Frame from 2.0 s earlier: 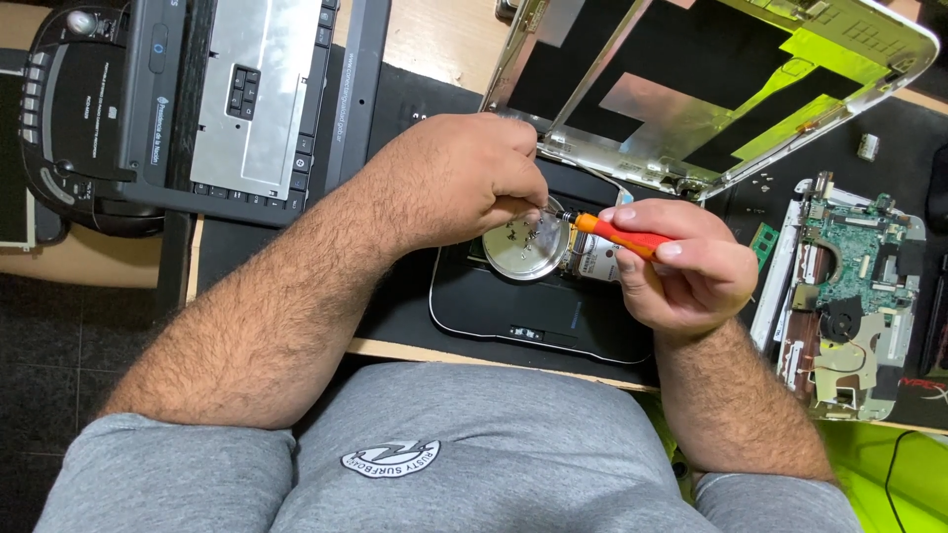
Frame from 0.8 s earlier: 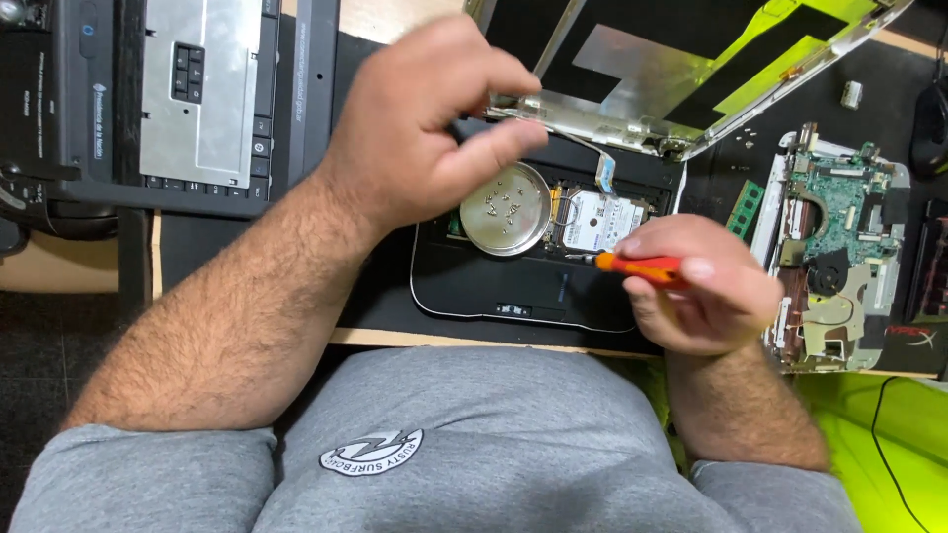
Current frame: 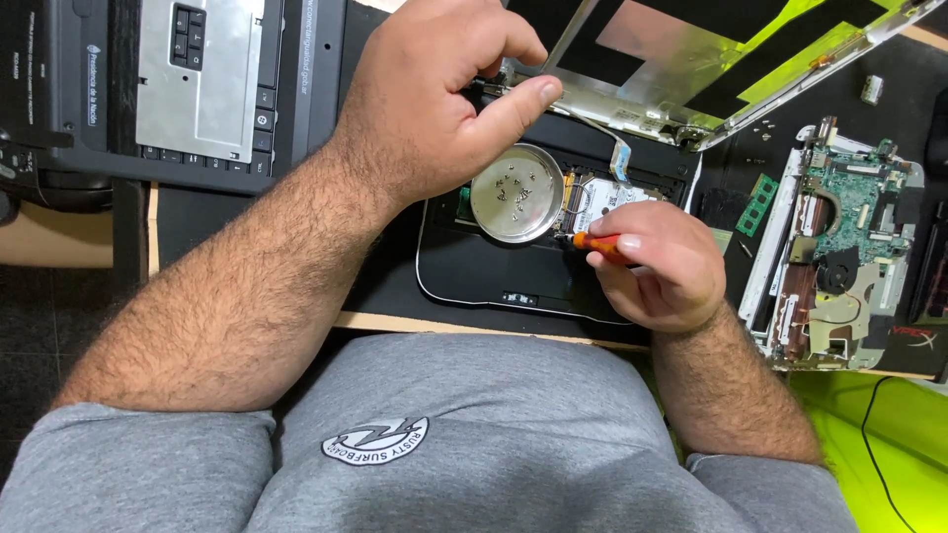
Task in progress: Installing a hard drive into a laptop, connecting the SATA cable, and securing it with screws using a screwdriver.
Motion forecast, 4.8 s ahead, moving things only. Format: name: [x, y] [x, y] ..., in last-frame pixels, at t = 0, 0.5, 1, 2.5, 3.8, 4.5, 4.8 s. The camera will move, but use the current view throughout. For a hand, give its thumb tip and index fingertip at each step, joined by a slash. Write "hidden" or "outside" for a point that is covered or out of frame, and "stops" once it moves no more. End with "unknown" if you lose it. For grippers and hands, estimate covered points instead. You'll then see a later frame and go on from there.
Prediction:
left hand: [551, 83]/[532, 76] [552, 88]/[537, 77] [553, 86]/[536, 78] [556, 96]/[538, 88] [556, 99]/[537, 92] stops
right hand: [596, 251]/[618, 241] [591, 252]/[616, 239] [584, 281]/[608, 246] [590, 257]/[605, 248] [570, 260]/[613, 264] [569, 254]/[618, 273] [574, 254]/[615, 258]

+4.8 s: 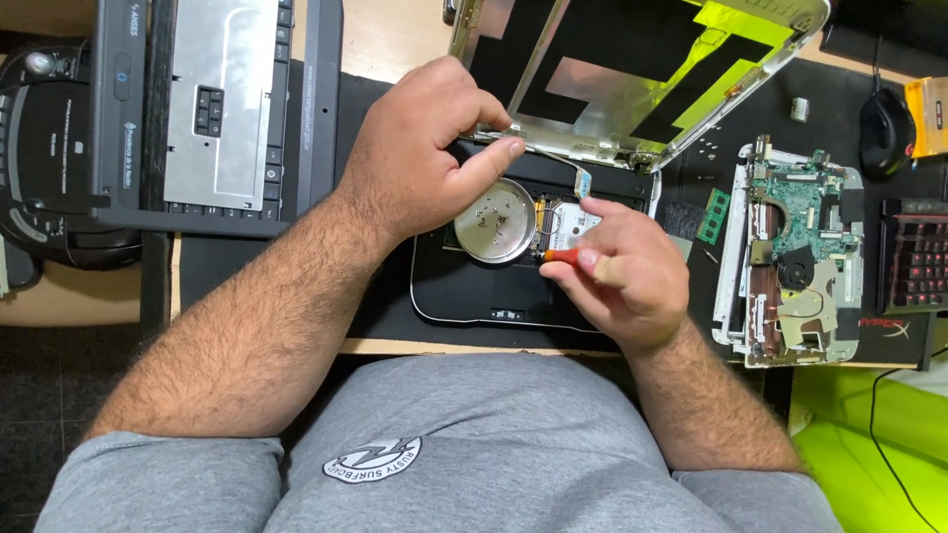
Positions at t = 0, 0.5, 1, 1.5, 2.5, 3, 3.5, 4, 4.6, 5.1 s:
orange and red screwdriver: [569, 256] [560, 254] [563, 260] [565, 251] [565, 254] [563, 259] [574, 260] [581, 221] [557, 222] [551, 222]
left hand: [519, 141]/[502, 135] [519, 142]/[503, 135] [518, 144]/[503, 135] [519, 143]/[503, 136] [519, 147]/[503, 139] [516, 144]/[504, 135] [503, 141]/[503, 132] [491, 140]/[502, 133] [491, 188]/[499, 185] [493, 191]/[486, 189]
right hand: [548, 266]/[580, 264] [563, 261]/[569, 249] [539, 272]/[581, 273] [565, 257]/[578, 242] [554, 264]/[578, 250] [550, 268]/[574, 261] [558, 269]/[588, 258] [570, 245]/[606, 215] [544, 239]/[568, 212] [532, 237]/[556, 216]

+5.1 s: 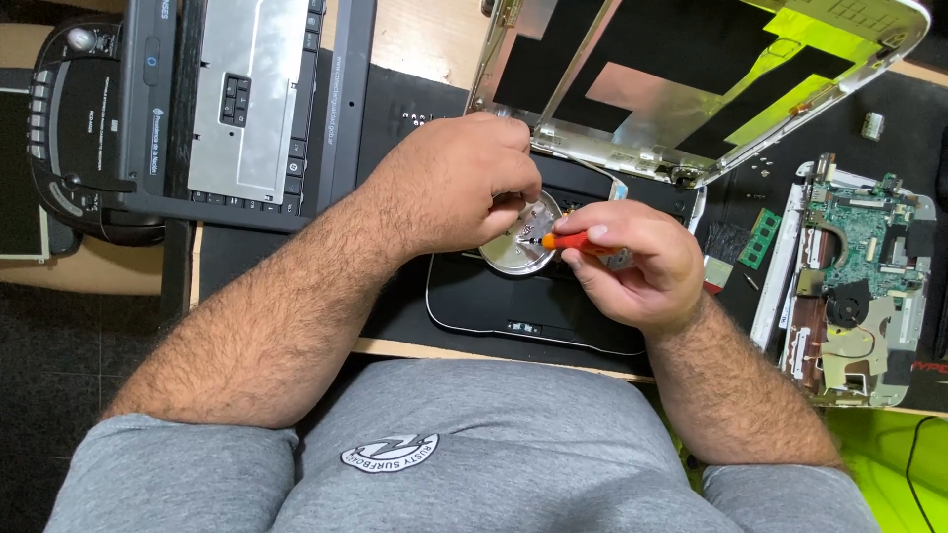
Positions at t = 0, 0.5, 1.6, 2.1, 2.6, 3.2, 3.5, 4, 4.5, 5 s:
orange and red screwdriver: [581, 241] [613, 231] [620, 234] [610, 241] [649, 242] [758, 231] [749, 222] [729, 216] stops
left hand: [522, 199]/[514, 198] [524, 247]/[527, 227] [536, 233]/[527, 227] [537, 235]/[529, 227] [566, 242]/[558, 205] [514, 92]/[513, 61] [517, 97]/[512, 64] stops
right hand: [558, 254]/[587, 236] [611, 245]/[659, 230] [614, 249]/[670, 234] [589, 256]/[644, 241] [621, 257]/[682, 239] [741, 232]/[798, 217] [725, 219]/[775, 207] [708, 215]/[748, 200] [731, 216]/[749, 196] [751, 215]/[747, 200]

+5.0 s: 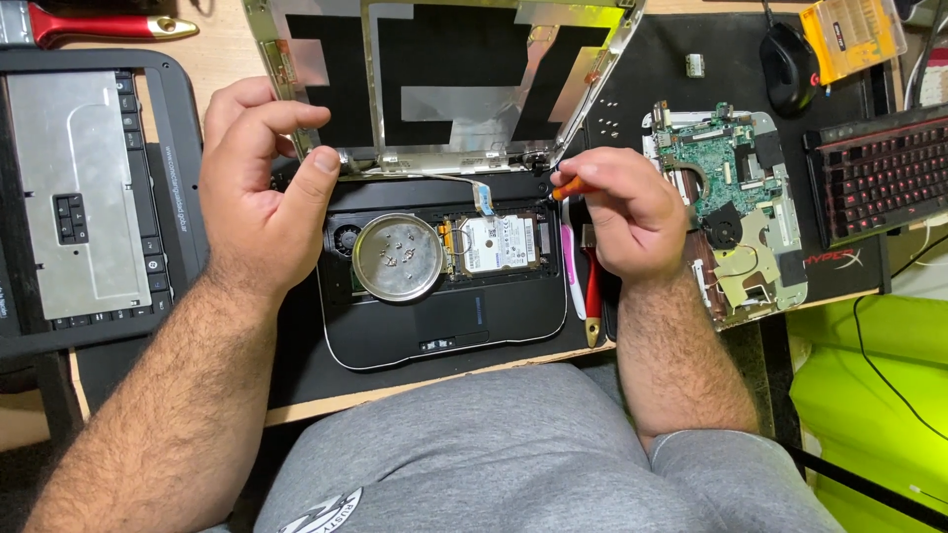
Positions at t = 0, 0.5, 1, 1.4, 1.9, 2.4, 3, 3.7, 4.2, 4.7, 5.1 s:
right hand: [590, 184]/[578, 173] [571, 184]/[578, 178] [570, 198]/[592, 194] [572, 190]/[580, 186] [561, 193]/[598, 193] [561, 194]/[595, 203] [565, 192]/[586, 208] [557, 187]/[597, 204] [563, 183]/[590, 177] [564, 187]/[595, 170] [567, 186]/[603, 175]

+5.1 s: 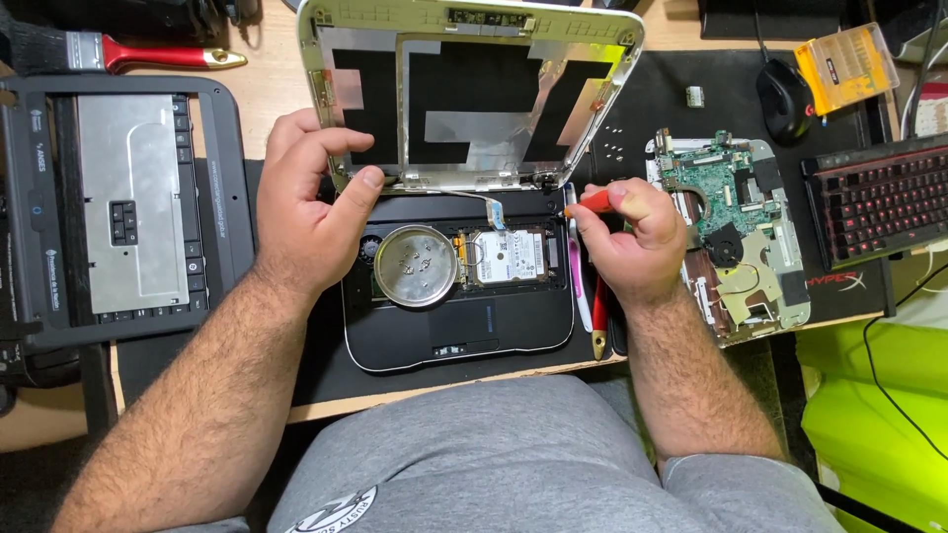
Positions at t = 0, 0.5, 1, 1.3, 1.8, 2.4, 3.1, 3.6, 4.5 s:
orange and red screwdriver: [592, 203] [584, 205] [579, 214] [584, 216] [575, 229] [478, 254] [476, 264] [485, 253] [508, 234]
left hand: [370, 166]/[368, 142] [376, 170]/[370, 140] [375, 168]/[367, 140] [374, 169]/[365, 139] [363, 167]/[355, 138] [354, 174]/[351, 154] [388, 195]/[397, 191] [401, 256]/[425, 232] [442, 262]/[432, 261]
right hand: [575, 203]/[608, 193] [567, 212]/[604, 206] [561, 224]/[590, 221] [564, 222]/[601, 222] [564, 245]/[597, 221] [480, 273]/[489, 243] [472, 279]/[473, 253] [484, 265]/[494, 237] [511, 243]/[536, 218]

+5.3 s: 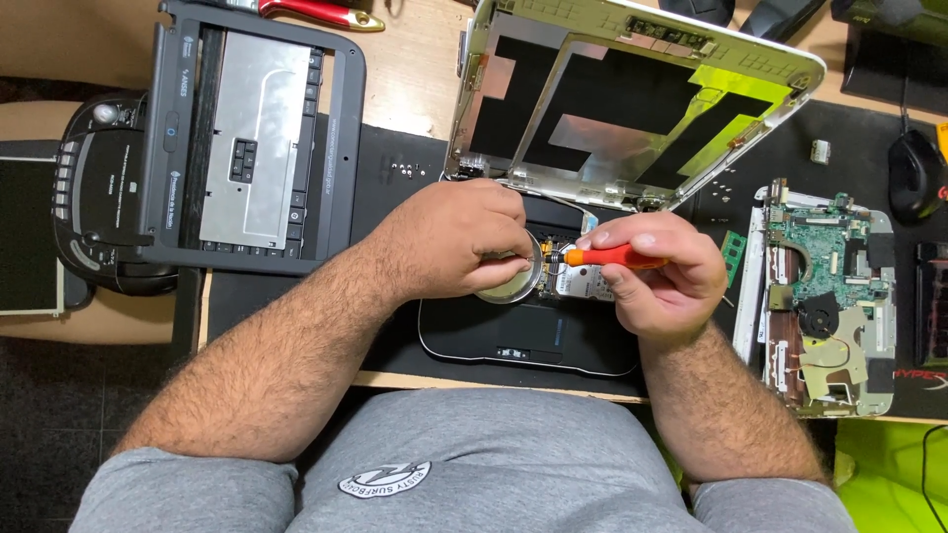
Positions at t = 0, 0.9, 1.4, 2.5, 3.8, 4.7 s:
orange and red screwdriver: [610, 256] [598, 263] [610, 259] [689, 325] [656, 319] [665, 323]
left hand: [530, 259]/[522, 257] [532, 256]/[522, 255] [542, 258]/[535, 240] [479, 139]/[473, 115] [486, 147]/[480, 118] [485, 150]/[483, 115]
right hand: [607, 269]/[638, 246] [589, 277]/[631, 234] [598, 272]/[648, 228] [677, 335]/[709, 313] [677, 333]/[666, 314] [647, 339]/[676, 330]

